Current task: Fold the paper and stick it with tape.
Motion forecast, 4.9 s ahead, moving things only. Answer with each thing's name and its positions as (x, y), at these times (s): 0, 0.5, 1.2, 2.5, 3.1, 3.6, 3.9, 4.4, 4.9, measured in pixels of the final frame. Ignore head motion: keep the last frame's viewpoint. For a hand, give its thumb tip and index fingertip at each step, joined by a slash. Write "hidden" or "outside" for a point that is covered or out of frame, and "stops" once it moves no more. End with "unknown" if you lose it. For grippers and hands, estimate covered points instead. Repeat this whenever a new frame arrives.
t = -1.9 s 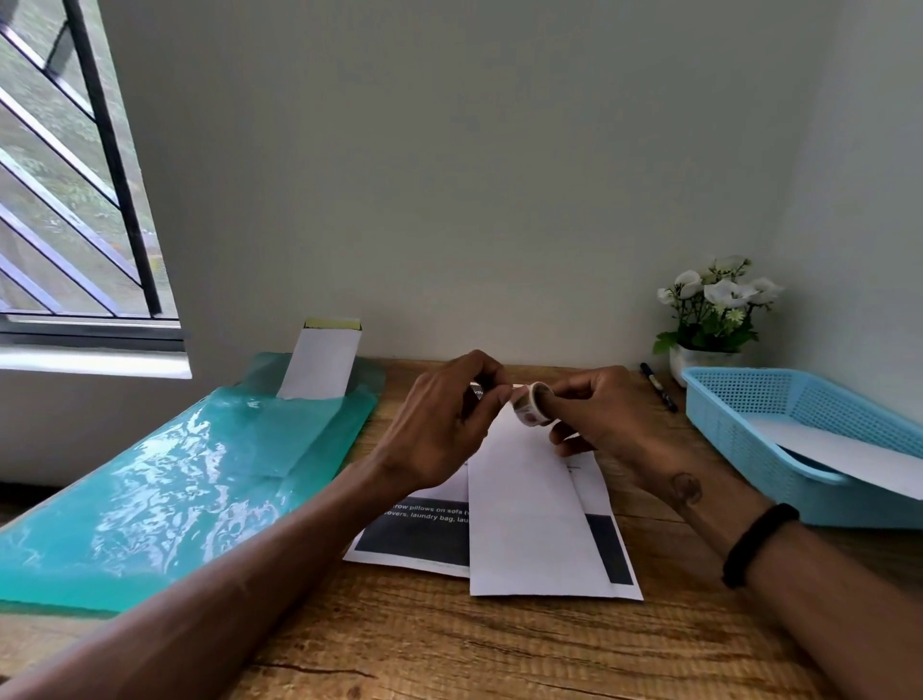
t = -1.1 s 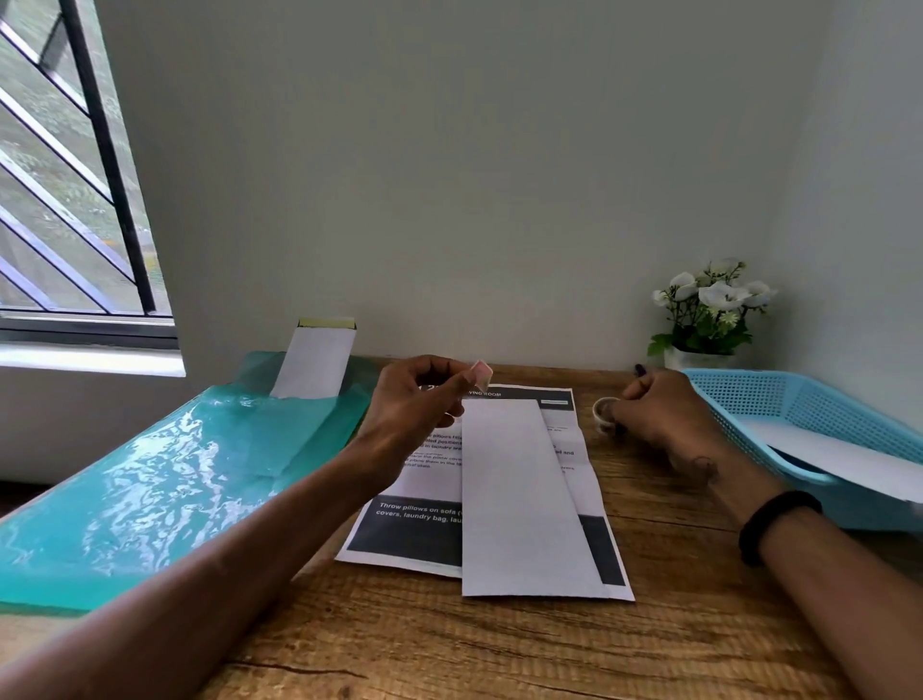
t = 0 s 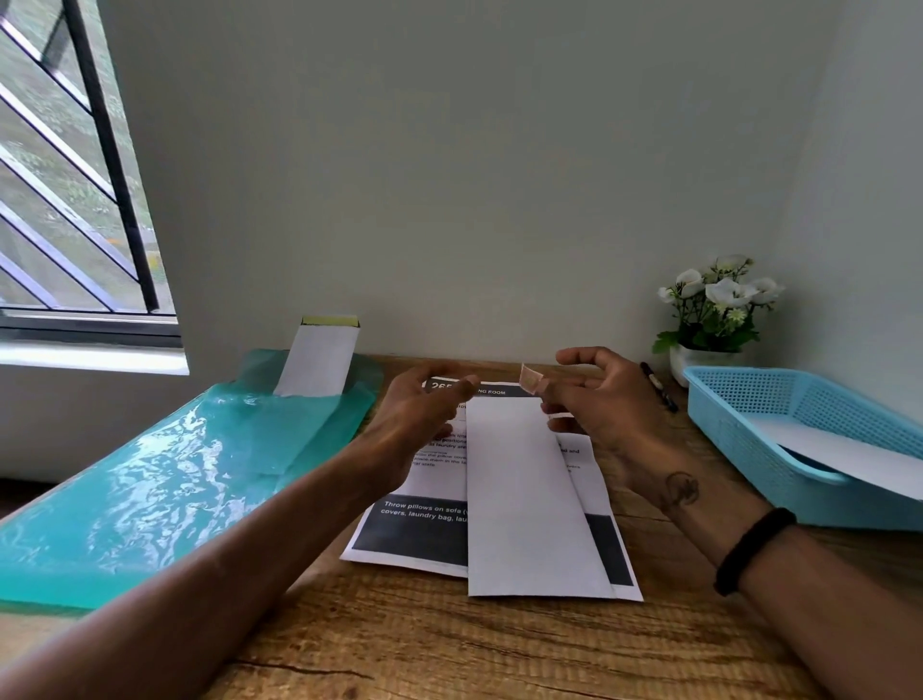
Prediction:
small pink piece of tape: (531, 378) (553, 355) (629, 305) (513, 395) (513, 395) (504, 398) (504, 398) (504, 400) (514, 395)
plain white envelope: (526, 497) (534, 483) (545, 383) (466, 306) stops
left hand: (474, 375)/(463, 367) (487, 406)/(472, 377) (534, 444)/(546, 428) (495, 384)/(493, 366) (497, 396)/(492, 370) (496, 405)/(489, 372) (491, 406)/(477, 375) stops
right hand: (540, 390)/(557, 357) (536, 404)/(572, 338) (589, 334)/(656, 304) (506, 389)/(523, 342) (506, 389)/(521, 343) (507, 392)/(521, 341) (502, 392)/(529, 328) (500, 393)/(520, 357) (514, 392)/(522, 397)

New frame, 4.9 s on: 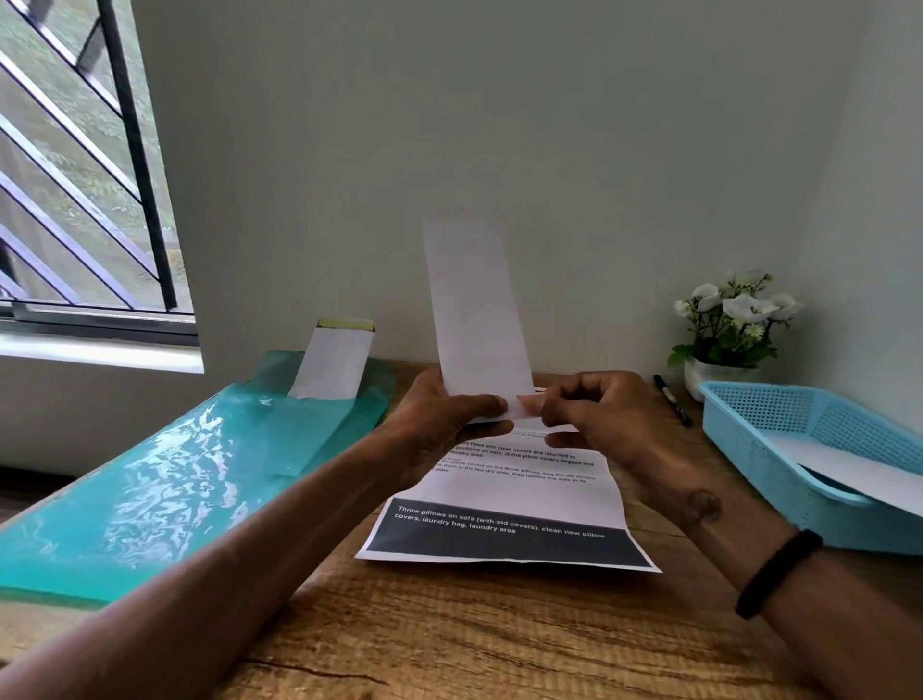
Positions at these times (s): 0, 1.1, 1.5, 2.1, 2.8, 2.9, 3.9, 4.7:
small pink piece of tape: (529, 404) (524, 412) (518, 415) (521, 411) (520, 406) (520, 408) (541, 428) hidden
plain white envelope: (477, 315) (482, 317) (482, 315) (480, 305) (475, 301) (478, 304) (482, 348) (636, 347)
left hand: (504, 410)/(489, 380) (516, 417)/(499, 382) (511, 420)/(489, 381) (520, 419)/(496, 383) (506, 424)/(489, 386) (510, 425)/(492, 385) (442, 327)/(445, 323) (606, 314)/(628, 298)
right hand: (529, 402)/(537, 407) (525, 406)/(534, 409) (522, 407)/(532, 411) (532, 411)/(551, 385) (536, 417)/(545, 382) (533, 420)/(542, 385) (563, 365)/(570, 340) (802, 327)/(796, 285)

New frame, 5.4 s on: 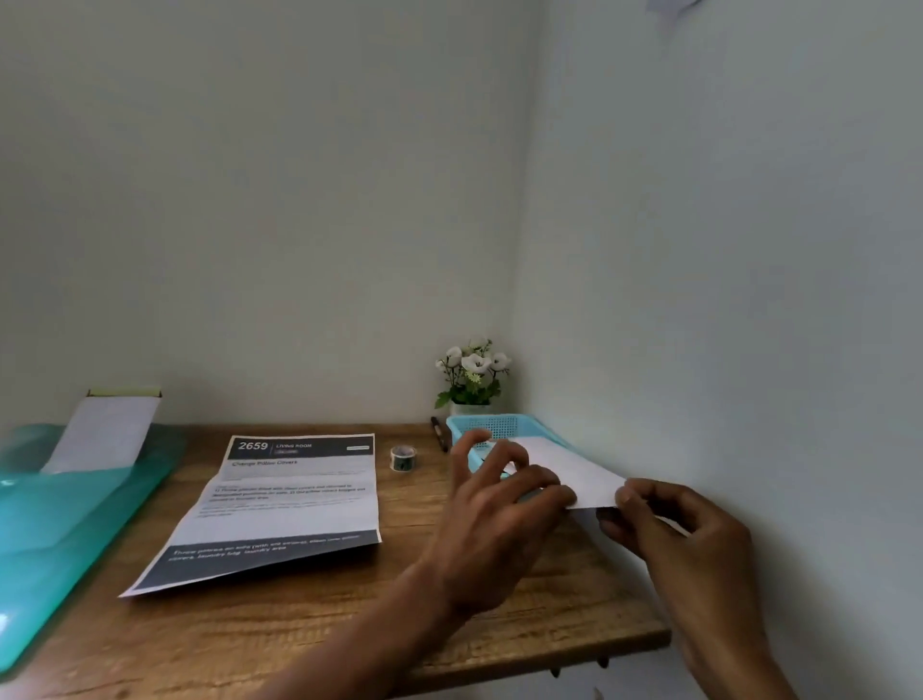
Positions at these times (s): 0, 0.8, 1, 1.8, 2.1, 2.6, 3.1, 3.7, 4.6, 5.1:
plain white envelope: (562, 472) (550, 459) (552, 442) (548, 464) (547, 465) (529, 458) stops
white envelope with yellow flap: (91, 462) (91, 462) (91, 462) (91, 462) (91, 462) (91, 462) (91, 462) (48, 455) (209, 491) (197, 497)
left hand: (558, 520)/(571, 498) (536, 466)/(535, 444) (532, 440)/(533, 426) (529, 487)/(539, 476) (538, 490)/(537, 470) (382, 431)/(378, 428) (145, 419)/(142, 414) (87, 464)/(57, 446) (143, 402)/(158, 441) (203, 436)/(212, 429)
right hand: (620, 496)/(626, 488) (590, 489)/(590, 459) (597, 451)/(586, 432) (583, 504)/(581, 483) (570, 501)/(572, 477) (410, 465)/(412, 452) (257, 441)/(266, 440) (108, 448)/(125, 445) (279, 460)/(281, 450) (309, 460)/(324, 443)

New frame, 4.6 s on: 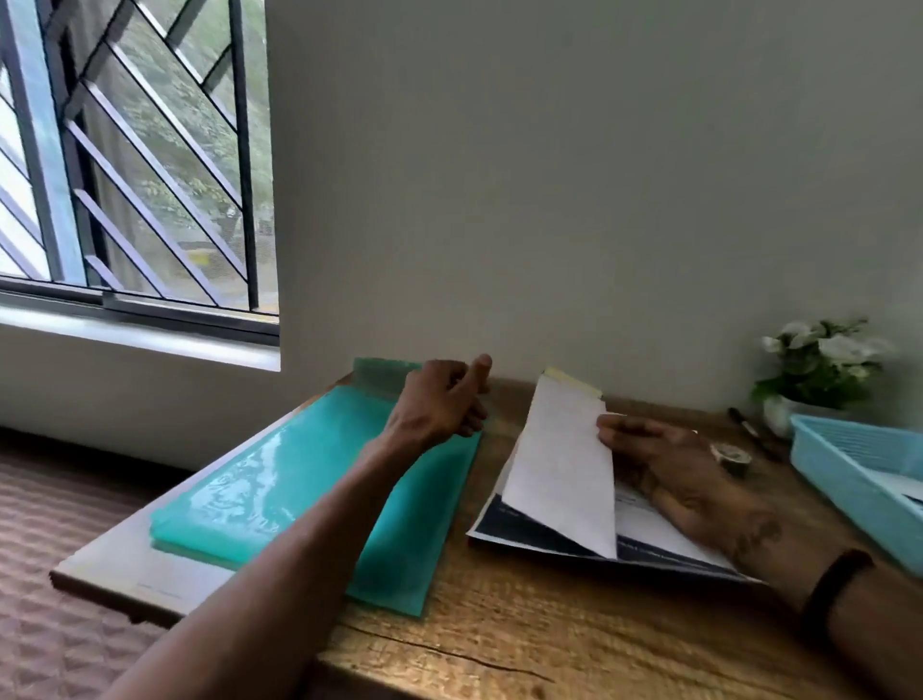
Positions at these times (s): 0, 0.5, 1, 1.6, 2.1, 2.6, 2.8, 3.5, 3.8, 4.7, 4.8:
white envelope with yellow flap: (564, 465) (586, 478) (538, 503) stops
printed sheet of paper: (630, 508) (630, 508) (653, 530) (652, 537) (641, 502) (630, 497) (627, 490) (641, 434) (636, 451) (641, 423) (643, 411)
left hand: (484, 352)/(486, 393) (535, 397)/(533, 390) (452, 381)/(439, 370) (580, 420)/(558, 381) (574, 415)/(572, 397) (536, 406)/(571, 393) (541, 379)/(564, 367) (552, 397)/(568, 400) (555, 356)/(567, 380) (571, 403)/(572, 396) (559, 404)/(568, 393)
right hand: (600, 437)/(597, 425) (649, 448)/(660, 429) (690, 467)/(689, 428) (700, 467)/(712, 427) (734, 408)/(736, 402) (728, 412)/(705, 406) (725, 437)/(710, 404) (729, 422)/(733, 403) (730, 427)/(724, 412) (724, 424)/(728, 400) (729, 420)/(729, 401)

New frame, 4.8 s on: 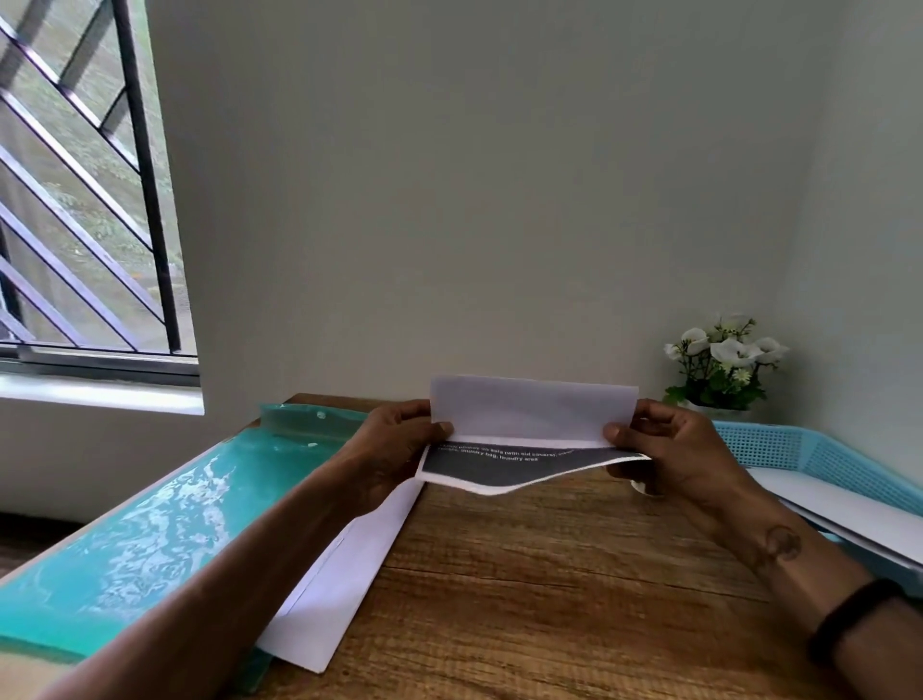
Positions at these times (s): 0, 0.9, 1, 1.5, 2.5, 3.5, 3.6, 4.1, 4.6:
white envelope with yellow flap: (348, 554) (348, 554) (348, 554) (354, 532) (376, 496) (400, 433) (402, 436) (398, 426) (419, 433)
printed sheet of paper: (532, 429) (538, 426) (558, 417) (552, 420) (573, 413) (557, 439) (550, 445) (541, 428) hidden
left hand: (448, 430)/(461, 417) (414, 374)/(414, 384) (397, 371)/(379, 407) (413, 422)/(400, 421) (430, 373)/(408, 421) (492, 484)/(477, 376) (490, 481)/(479, 381) (486, 468)/(472, 372) (500, 476)/(491, 379)
right hand: (608, 432)/(607, 413) (593, 440)/(600, 420) (605, 439)/(615, 419) (600, 442)/(602, 425) (615, 433)/(620, 410) (598, 449)/(601, 424) (584, 452)/(587, 423) (575, 445)/(579, 434) (537, 453)/(529, 434)

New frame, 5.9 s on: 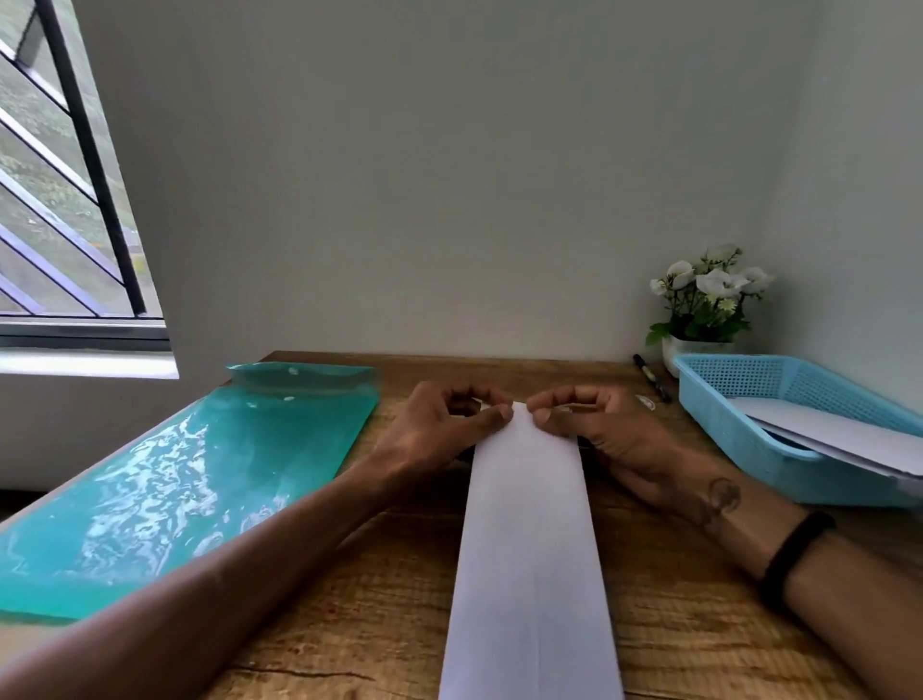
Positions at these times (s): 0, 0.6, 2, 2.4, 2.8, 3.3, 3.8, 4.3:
small patterned tape roll: (645, 403) (645, 403) (619, 410) (517, 390) (508, 377) (520, 382) (522, 389) (524, 391)
white envelope with yellow flap: (529, 541) (488, 520) (509, 481) stops
left hand: (505, 405)/(507, 400) (509, 364)/(527, 408) (512, 411)/(501, 391) (513, 391)/(509, 380) (502, 399)/(498, 364) (519, 392)/(505, 365) (507, 385)/(504, 378) (505, 391)/(507, 384)
right hand: (534, 415)/(530, 407) (549, 351)/(510, 385) (590, 415)/(596, 365) (501, 425)/(516, 324) (518, 395)/(524, 358) (511, 401)/(525, 369) (504, 416)/(513, 378) (505, 419)/(515, 383)

